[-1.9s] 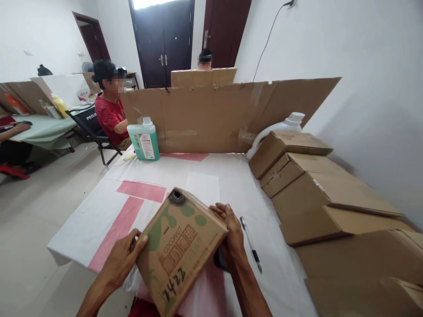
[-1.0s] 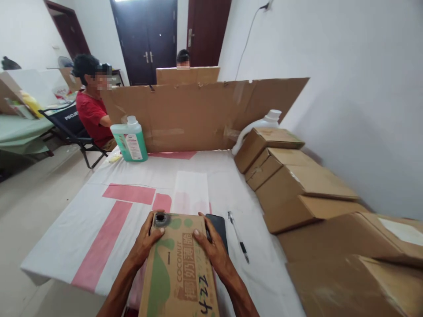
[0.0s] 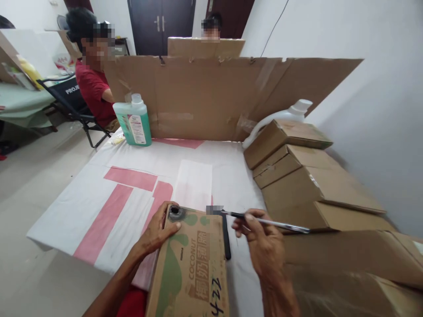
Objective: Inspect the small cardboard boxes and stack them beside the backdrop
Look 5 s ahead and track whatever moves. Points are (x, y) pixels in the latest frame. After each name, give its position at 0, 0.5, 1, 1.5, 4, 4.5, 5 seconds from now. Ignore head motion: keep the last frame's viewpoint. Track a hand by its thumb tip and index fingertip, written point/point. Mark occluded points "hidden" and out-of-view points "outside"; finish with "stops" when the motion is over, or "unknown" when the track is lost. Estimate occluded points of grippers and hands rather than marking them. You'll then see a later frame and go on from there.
coconut-print cardboard box: (190, 264) (187, 270) (177, 263) (181, 262) hidden (183, 263) (181, 268)
black and clear pen: (264, 221) (208, 216) (238, 212) (238, 230) stops
black smartphone: (225, 236) (225, 236) (225, 236) (222, 226) (202, 243) (214, 213) (208, 210)
left hand: (180, 223)/(178, 209) (178, 225)/(176, 210) (164, 220)/(162, 206) (168, 218)/(165, 206) unknown
right hand: (244, 215)/(244, 217) (191, 212)/(188, 217) (236, 220)/(236, 221) (212, 236)/(224, 233) (223, 229)/(188, 226) (217, 210)/(214, 215) (213, 227)/(211, 217)

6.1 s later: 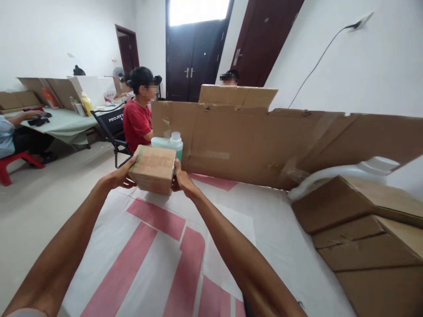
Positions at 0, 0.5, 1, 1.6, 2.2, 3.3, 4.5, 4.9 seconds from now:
plain brown cardboard box: hidden hidden hidden hidden (194, 266) (213, 269) outside outside
left hand: (137, 155)/(140, 176) (137, 176)/(135, 179) outside unknown

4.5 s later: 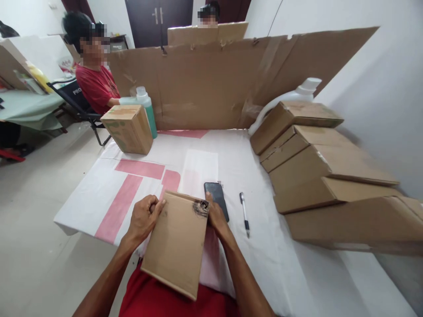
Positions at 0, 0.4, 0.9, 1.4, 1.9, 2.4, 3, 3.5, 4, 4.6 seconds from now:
plain brown cardboard box: (176, 242) (179, 243) (178, 249) (178, 249) (179, 253) (180, 253) (176, 251) (176, 251) (176, 252) (168, 264)
black and clear pen: (245, 214) (245, 214) (245, 214) (244, 206) (236, 205) (241, 205) (241, 202) (242, 209) stops
black smartphone: (217, 199) (217, 199) (217, 199) (217, 199) (217, 199) (217, 199) (217, 199) (213, 198) (231, 206) (208, 225)
left hand: (163, 199)/(153, 213) (171, 195)/(167, 190) (195, 200)/(192, 203) (199, 214)/(197, 197) (201, 218)/(196, 202) (201, 218)/(196, 203) (200, 216)/(195, 203) (200, 217)/(195, 201) (199, 215)/(195, 202) (189, 208)/(190, 206)
right hand: (205, 191)/(198, 210) (202, 196)/(194, 209) (202, 201)/(197, 211) (239, 212)/(245, 219) (222, 197)/(220, 200) (225, 199)/(223, 204) (235, 208)/(239, 212) (208, 201)/(215, 200) (247, 197)/(217, 195) (217, 212)/(193, 211)

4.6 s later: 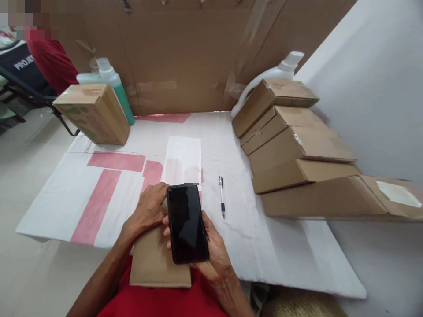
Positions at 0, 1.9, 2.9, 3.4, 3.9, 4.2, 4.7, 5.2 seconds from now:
plain brown cardboard box: (155, 254) (156, 239) (92, 143) stops
narrow cardboard box with white label: (340, 198) (340, 198) (340, 198) (340, 198) (359, 205) (211, 189) (173, 173) (168, 174)
black smartphone: (187, 223) (202, 189) stops
right hand: (197, 208)/(171, 210) (188, 261)/(185, 224) (114, 163)/(118, 157) (328, 236)/(334, 220) unknown

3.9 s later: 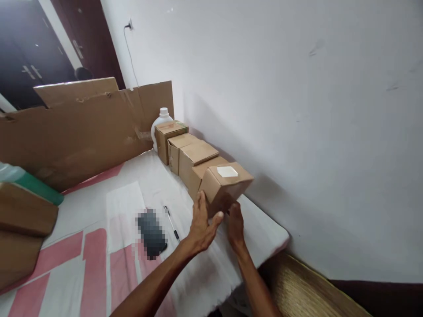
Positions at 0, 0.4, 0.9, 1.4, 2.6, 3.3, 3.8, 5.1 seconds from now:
narrow cardboard box with white label: (223, 188) (150, 235) (130, 234) (128, 233) (134, 248) (158, 314) outside (167, 309)
black and clear pen: (171, 223) (171, 223) (171, 223) (171, 223) (171, 223) (171, 223) (171, 223) (134, 218)
left hand: (220, 214)/(203, 193) (128, 272)/(112, 250) (88, 290)/(87, 268) (115, 302)/(97, 268) (76, 244)/(89, 249) (98, 252)/(108, 244) (112, 253)/(114, 245) (122, 270)/(115, 242)

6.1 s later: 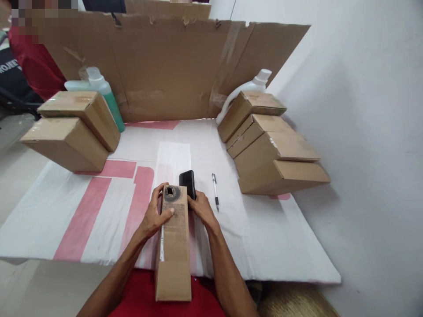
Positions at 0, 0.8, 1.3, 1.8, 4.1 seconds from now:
narrow cardboard box with white label: (174, 244) hidden hidden (172, 259) (47, 169)
black smartphone: (188, 186) (168, 214) (166, 220) (191, 209) (196, 194)
right hand: (183, 194)/(186, 201) (184, 201)/(157, 214) (180, 209)/(155, 219) (205, 204)/(182, 203) (84, 167)/(78, 180)

